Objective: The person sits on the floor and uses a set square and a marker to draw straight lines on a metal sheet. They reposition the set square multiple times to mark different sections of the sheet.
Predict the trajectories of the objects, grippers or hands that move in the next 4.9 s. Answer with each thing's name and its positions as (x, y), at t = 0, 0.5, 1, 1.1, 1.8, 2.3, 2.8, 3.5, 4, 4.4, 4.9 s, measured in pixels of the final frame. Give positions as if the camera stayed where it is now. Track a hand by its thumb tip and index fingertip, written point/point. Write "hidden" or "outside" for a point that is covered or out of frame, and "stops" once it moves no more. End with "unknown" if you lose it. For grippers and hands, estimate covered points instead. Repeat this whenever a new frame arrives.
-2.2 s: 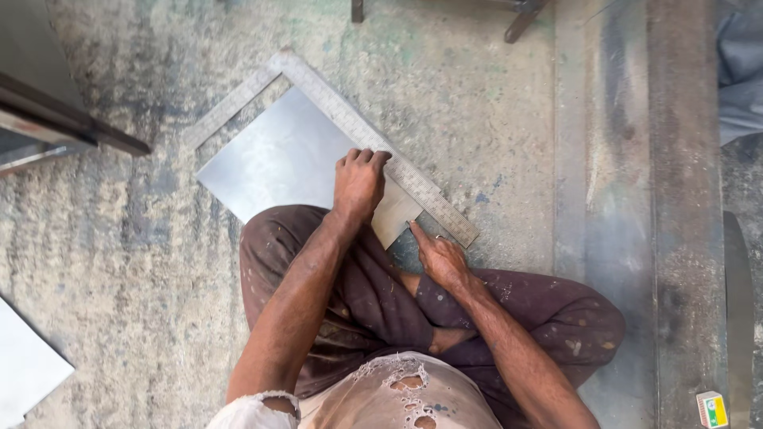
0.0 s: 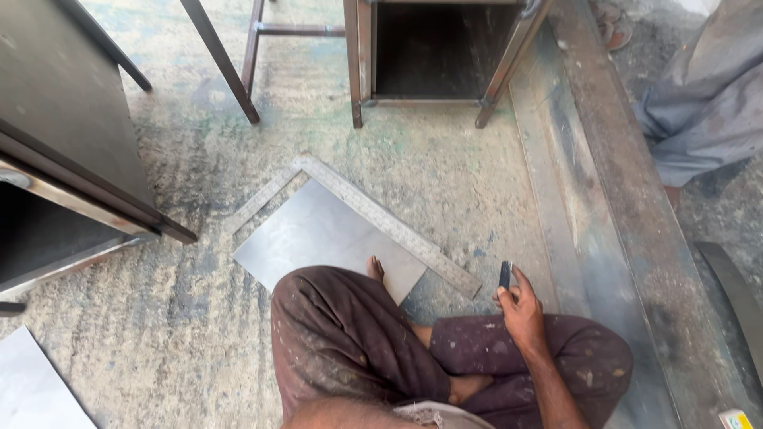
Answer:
steel L-shaped set square: (358, 201) (358, 201) (358, 201) (358, 201) (358, 201) (358, 201) (350, 207) (341, 203) stops
flat black scribing marker: (504, 275) (506, 279) (506, 282) (507, 282) (507, 291) (510, 304) (485, 285) (454, 274) stops
right hand: (501, 289)/(514, 267) (502, 294)/(515, 270) (503, 295)/(516, 272) (503, 296)/(516, 273) (505, 305)/(517, 282) (509, 318)/(518, 301) (486, 303)/(489, 283) (439, 303)/(445, 276) (440, 306)/(446, 277) (438, 306)/(445, 280) (434, 303)/(440, 278)

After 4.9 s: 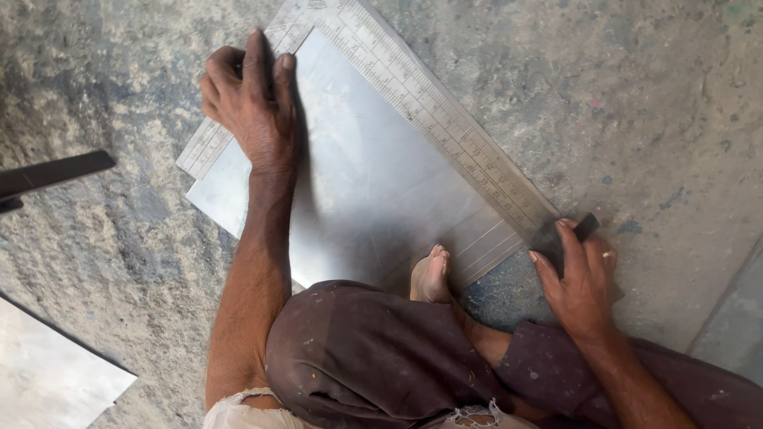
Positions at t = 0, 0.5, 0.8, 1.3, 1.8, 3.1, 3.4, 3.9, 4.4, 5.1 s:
steel L-shaped set square: (404, 83) (403, 82) (413, 94) (421, 99) (423, 101) (412, 73) (413, 70) (414, 72) (412, 70) (419, 68)
flat black scribing marker: (584, 229) (572, 230) (567, 230) (573, 229) (578, 225) (579, 215) (582, 212) (582, 213) (572, 211) (620, 198)
left hand: (288, 60)/(259, 37) (267, 65)/(243, 35) (270, 67)/(243, 39) (278, 67)/(252, 33) (280, 68)/(250, 38) (297, 56)/(270, 31) (299, 54)/(275, 28) (298, 53)/(270, 29) (284, 50)/(253, 26) (441, 173)/(454, 130)
right hand: (534, 257)/(560, 223) (526, 261)/(554, 226) (522, 263)/(551, 227) (526, 261)/(554, 227) (529, 259)/(555, 225) (533, 249)/(558, 216) (533, 249)/(559, 215) (533, 247)/(558, 214) (527, 247)/(554, 212) (603, 216)/(631, 175)

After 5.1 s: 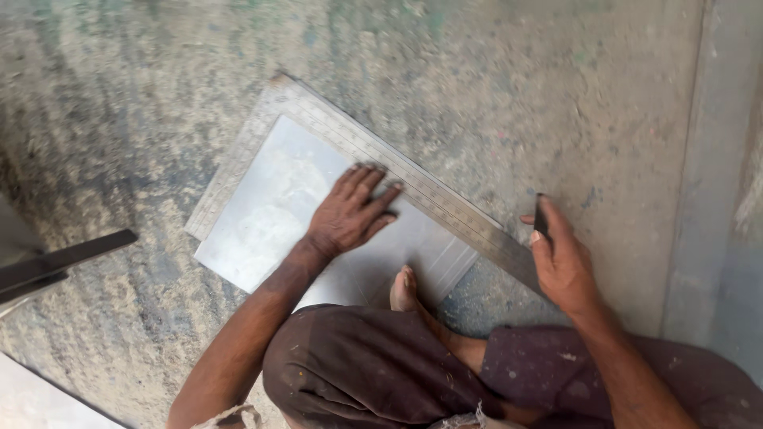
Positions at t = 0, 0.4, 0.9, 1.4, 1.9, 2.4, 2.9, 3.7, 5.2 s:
steel L-shaped set square: (355, 144) (359, 142) (347, 132) (344, 131) (344, 138) (352, 149) (349, 149) (340, 156) (355, 154)
flat black scribing marker: (540, 217) (426, 144) (326, 85) (307, 78) (419, 163) (520, 239) (522, 229) (501, 235) (519, 234)
left hand: (396, 220)/(399, 183) (402, 217)/(407, 181) (405, 218)/(409, 182) (405, 217)/(410, 181) (404, 218)/(408, 182) (399, 219)/(404, 186) (286, 162)/(267, 138) (251, 157)/(227, 146) (266, 153)/(239, 142)
right hand: (532, 234)/(542, 198) (439, 162)/(437, 144) (350, 105)/(340, 78) (343, 99)/(318, 69) (346, 105)/(320, 75) (558, 277)/(528, 241) (513, 269)/(516, 241) (485, 284)/(497, 247) (493, 281)/(508, 248)

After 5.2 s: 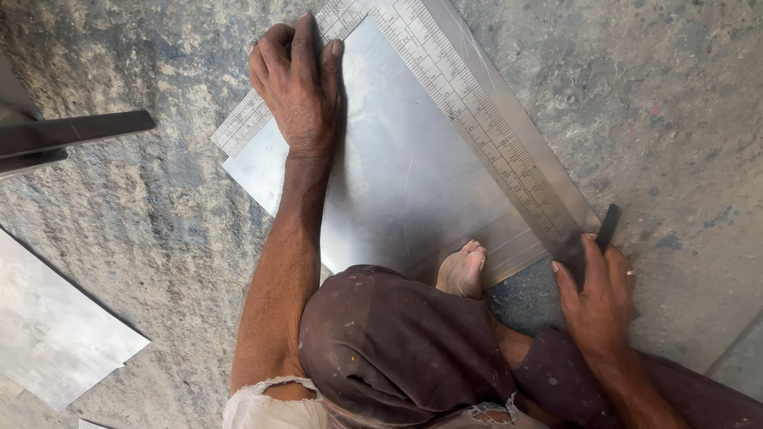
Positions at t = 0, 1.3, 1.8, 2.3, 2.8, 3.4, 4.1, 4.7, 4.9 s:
steel L-shaped set square: (449, 77) (451, 110) (453, 118) (454, 120) (462, 128) (434, 74) (445, 67) (446, 58) (444, 55)
left hand: (337, 46)/(307, 20) (306, 60)/(287, 30) (294, 63)/(292, 55) (291, 61)/(293, 66) (304, 63)/(290, 47) (334, 49)/(303, 25) (346, 49)/(313, 21) (351, 47)/(315, 18) (352, 46)/(315, 17)

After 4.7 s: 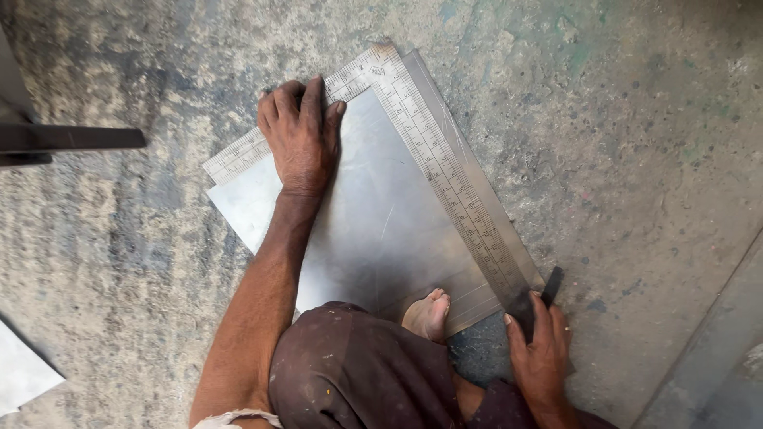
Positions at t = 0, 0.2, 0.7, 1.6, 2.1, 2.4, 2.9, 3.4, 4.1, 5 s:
steel L-shaped set square: (423, 131) (422, 128) (424, 128) (426, 132) (432, 140) (436, 144) (427, 132) (425, 131) (426, 146) (417, 156)
flat black scribing marker: (552, 286) (554, 288) (554, 288) (551, 283) (562, 283) (605, 241) (439, 79) (421, 70) (518, 267) (569, 306)
left hand: (344, 109)/(317, 81) (345, 109)/(317, 81) (346, 108)/(318, 81) (348, 107)/(321, 80) (371, 125)/(345, 89) (452, 237)/(462, 204) (457, 235)/(465, 209) (459, 236)/(466, 209) (449, 236)/(462, 213) (336, 135)/(332, 102)
right hand: (509, 319)/(533, 294) (510, 321)/(534, 296) (509, 320)/(535, 296) (509, 317)/(534, 293) (532, 314)/(545, 292) (594, 266)/(599, 246) (448, 117)/(448, 72) (439, 107)/(431, 62) (543, 309)/(527, 269) (540, 338)/(556, 315)

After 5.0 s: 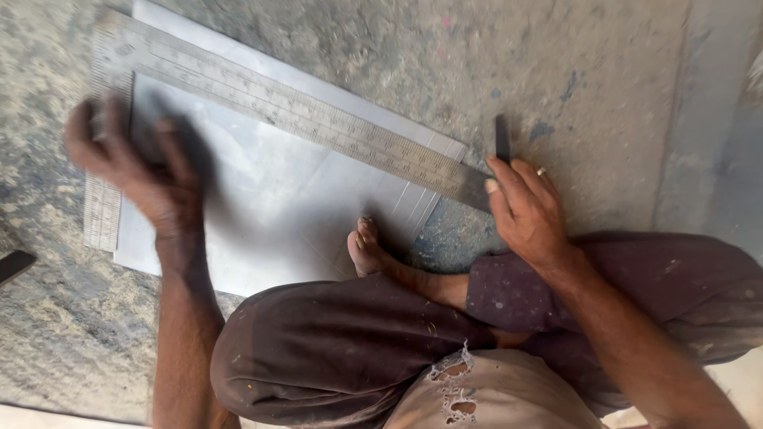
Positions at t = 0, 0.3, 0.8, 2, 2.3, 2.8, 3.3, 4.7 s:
steel L-shaped set square: (247, 93) (228, 87) (235, 97) (239, 105) (239, 104) (241, 99) (244, 98) (245, 110)
flat black scribing marker: (502, 139) (474, 147) (468, 153) (473, 152) (472, 153) (478, 144) (438, 145) (475, 167)
left hand: (168, 127)/(127, 99) (336, 158)/(323, 110) (336, 160)/(334, 121) (333, 161)/(337, 120) (332, 162)/(337, 122) (348, 167)/(351, 130) (386, 195)/(396, 160) (82, 168)/(79, 157)
right hand: (491, 187)/(491, 157) (460, 208)/(468, 163) (458, 215)/(462, 170) (460, 210)/(464, 169) (460, 211)/(463, 168) (490, 179)/(491, 151) (456, 161)/(454, 149) (482, 198)/(471, 181)

